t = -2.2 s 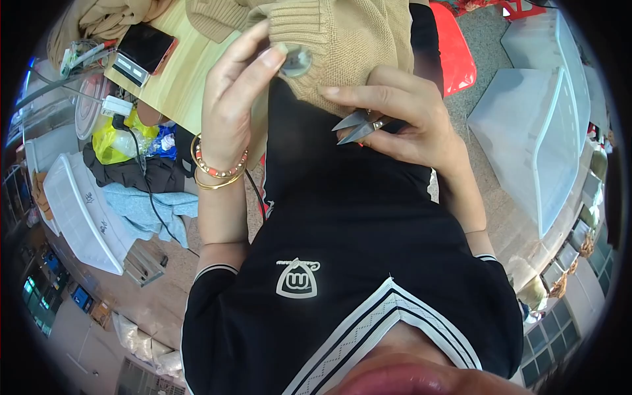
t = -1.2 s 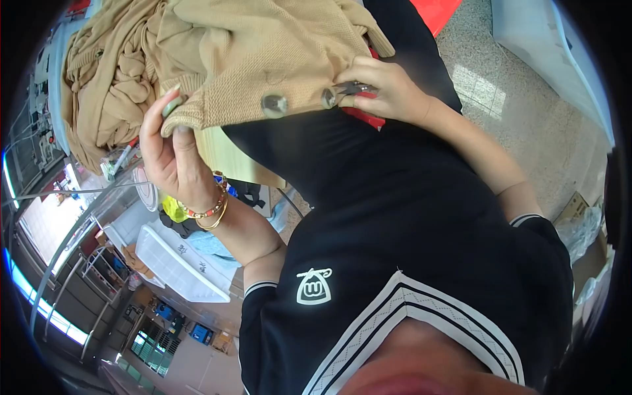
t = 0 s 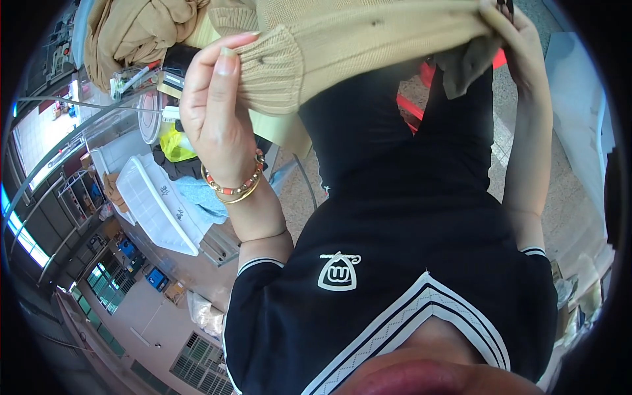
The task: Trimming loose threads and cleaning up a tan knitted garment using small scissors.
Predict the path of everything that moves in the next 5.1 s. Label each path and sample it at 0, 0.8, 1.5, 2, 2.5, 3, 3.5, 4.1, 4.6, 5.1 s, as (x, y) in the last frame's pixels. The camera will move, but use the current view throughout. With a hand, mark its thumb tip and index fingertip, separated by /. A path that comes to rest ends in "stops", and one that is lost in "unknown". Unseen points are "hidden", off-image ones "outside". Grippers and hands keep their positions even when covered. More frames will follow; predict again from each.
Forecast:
small metal thread snips: (506, 9) (328, 55) (321, 62) (373, 71) (368, 31) (367, 29) (394, 1) (384, 15) (411, 22) (348, 36)
tan knitted cardigan: (346, 35) (299, 51) (304, 46) (326, 42) (330, 37) (331, 35) (342, 29) (318, 41) (329, 41) (310, 50)
left hand: (221, 56)/(241, 34) (269, 44)/(239, 33) (272, 54)/(236, 40) (253, 56)/(265, 44) (305, 30)/(308, 22) (305, 31)/(309, 22) (306, 47)/(304, 43) (257, 80)/(243, 50) (298, 38)/(312, 30) (264, 32)/(287, 24)
right hand: (476, 9)/(471, 3) (349, 86)/(329, 31) (353, 78)/(333, 34) (378, 88)/(356, 46) (364, 40)/(355, 3) (364, 45)/(358, 15) (400, 27)/outside (365, 39)/outside (415, 22)/outside (358, 58)/(328, 2)

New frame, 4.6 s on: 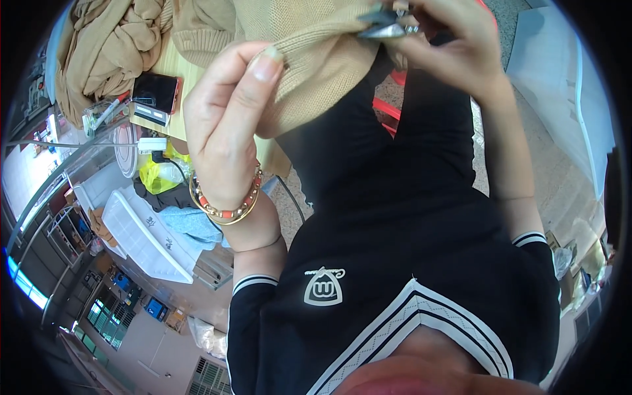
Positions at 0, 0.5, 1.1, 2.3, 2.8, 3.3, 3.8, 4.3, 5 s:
small metal thread snips: (389, 25) (323, 49) (308, 51) (310, 53) (313, 49) (380, 36) (398, 26) outside outside
tan knitted cardigan: (301, 54) (281, 67) (278, 74) (284, 73) (292, 71) (278, 66) (312, 47) (322, 18) (320, 20)
left hand: (267, 55)/(282, 44) (230, 53)/(254, 40) (234, 55)/(259, 39) (255, 73)/(256, 44) (250, 56)/(260, 40) (188, 108)/(203, 85) (300, 26)/(302, 5) outside outside
right hand: (393, 25)/outside (336, 73)/(299, 13) (340, 69)/(300, 23) (340, 53)/(305, 22) (327, 46)/(304, 25) (356, 58)/(350, 1) (400, 29)/(382, 5) (390, 20)/outside (373, 18)/outside

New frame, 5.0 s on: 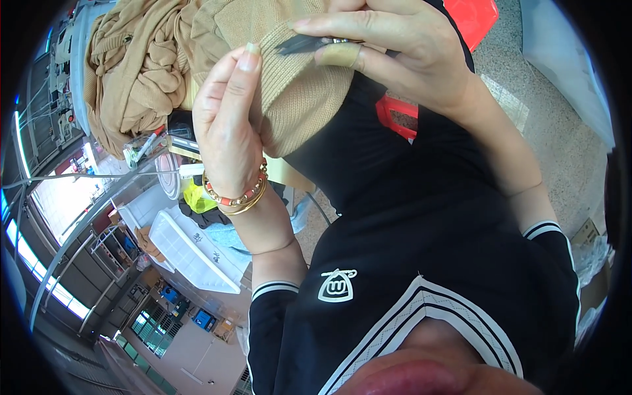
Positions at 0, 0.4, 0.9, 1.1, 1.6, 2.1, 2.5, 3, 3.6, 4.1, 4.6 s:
small metal thread snips: (311, 43) (314, 49) (332, 53) (337, 43) (329, 45) (345, 6) (380, 21) (413, 40) (413, 48) (409, 45) (403, 30)
tan knitted cardigan: (291, 69) (272, 70) (268, 76) (277, 56) (294, 61) (306, 48) (356, 34) (351, 52) (350, 47) (352, 49) (334, 44)
left hand: (241, 50)/(262, 42) (200, 129)/(218, 102) (225, 91)/(247, 81) (268, 57)/(280, 56) (268, 52)/(274, 45) (259, 48)/(273, 45) (338, 19)/(310, 34) (354, 33)/(353, 35) (352, 26)/(363, 18) (354, 24)/(366, 18) (341, 21)/(356, 8)
right hand: (330, 57)/(303, 14) (317, 71)/(285, 33) (328, 72)/(299, 39) (322, 60)/(294, 25) (336, 52)/(313, 19) (361, 20)/outside (434, 20)/outside (406, 53)/(403, 24) (407, 53)/(408, 22) (403, 51)/(407, 29) (412, 45)/(403, 23)

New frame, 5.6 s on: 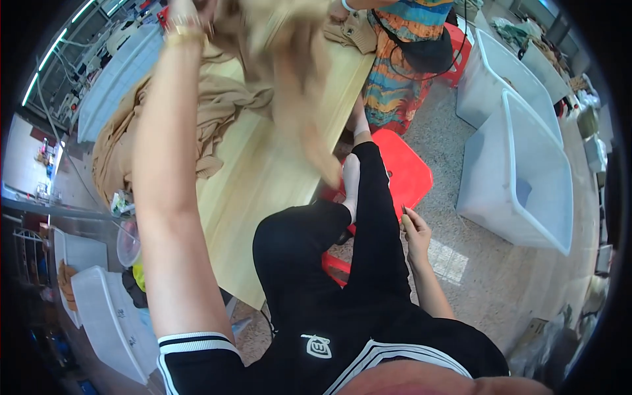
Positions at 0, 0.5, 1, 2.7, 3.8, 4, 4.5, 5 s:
small metal thread snips: (405, 211) (415, 215) (404, 214) (404, 223) (349, 200) (379, 200) (360, 222) (323, 224)
tan knitted cardigan: hidden (237, 103) (220, 116) (272, 109) (296, 224) (310, 224) (309, 228) (301, 221)
left hand: outside (214, 104)/(204, 96) (199, 55)/(204, 53) (199, 49)/(235, 17) (267, 217)/(252, 182) (278, 229)/(270, 200) (281, 218)/(287, 201) (275, 210)/(283, 200)
right hand: (416, 220)/(417, 212) (407, 220)/(406, 212) (405, 220)/(406, 212) (407, 227)/(405, 220) (331, 209)/(330, 204) (359, 212)/(357, 208) (329, 226)/(331, 205) (309, 227)/(308, 207)

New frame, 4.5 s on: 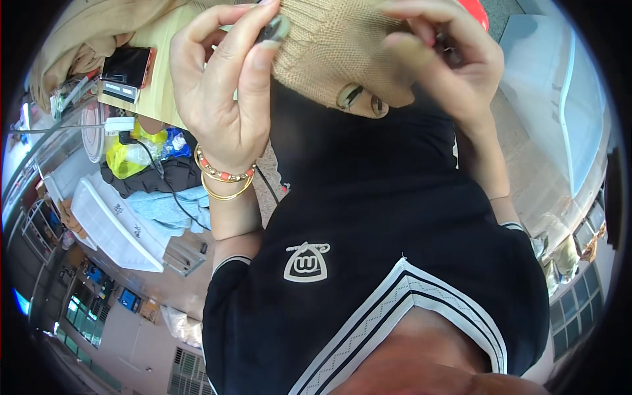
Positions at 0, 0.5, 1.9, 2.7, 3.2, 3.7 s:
small metal thread snips: (446, 47) (374, 41) outside outside outside outside
tan knitted cardigan: (331, 49) (313, 36) (311, 46) (310, 44) (312, 32) (317, 34)
left hand: (261, 40)/(267, 4) (242, 29)/(258, 1) (265, 33)/(254, 17) (265, 26)/(254, 13) (268, 26)/(259, 14) (260, 24)/(249, 14)
right hand: (375, 45)/(375, 3) (335, 49)/(332, 3) (318, 11)/outside (278, 16)/(282, 9) (317, 18)/outside (317, 16)/outside

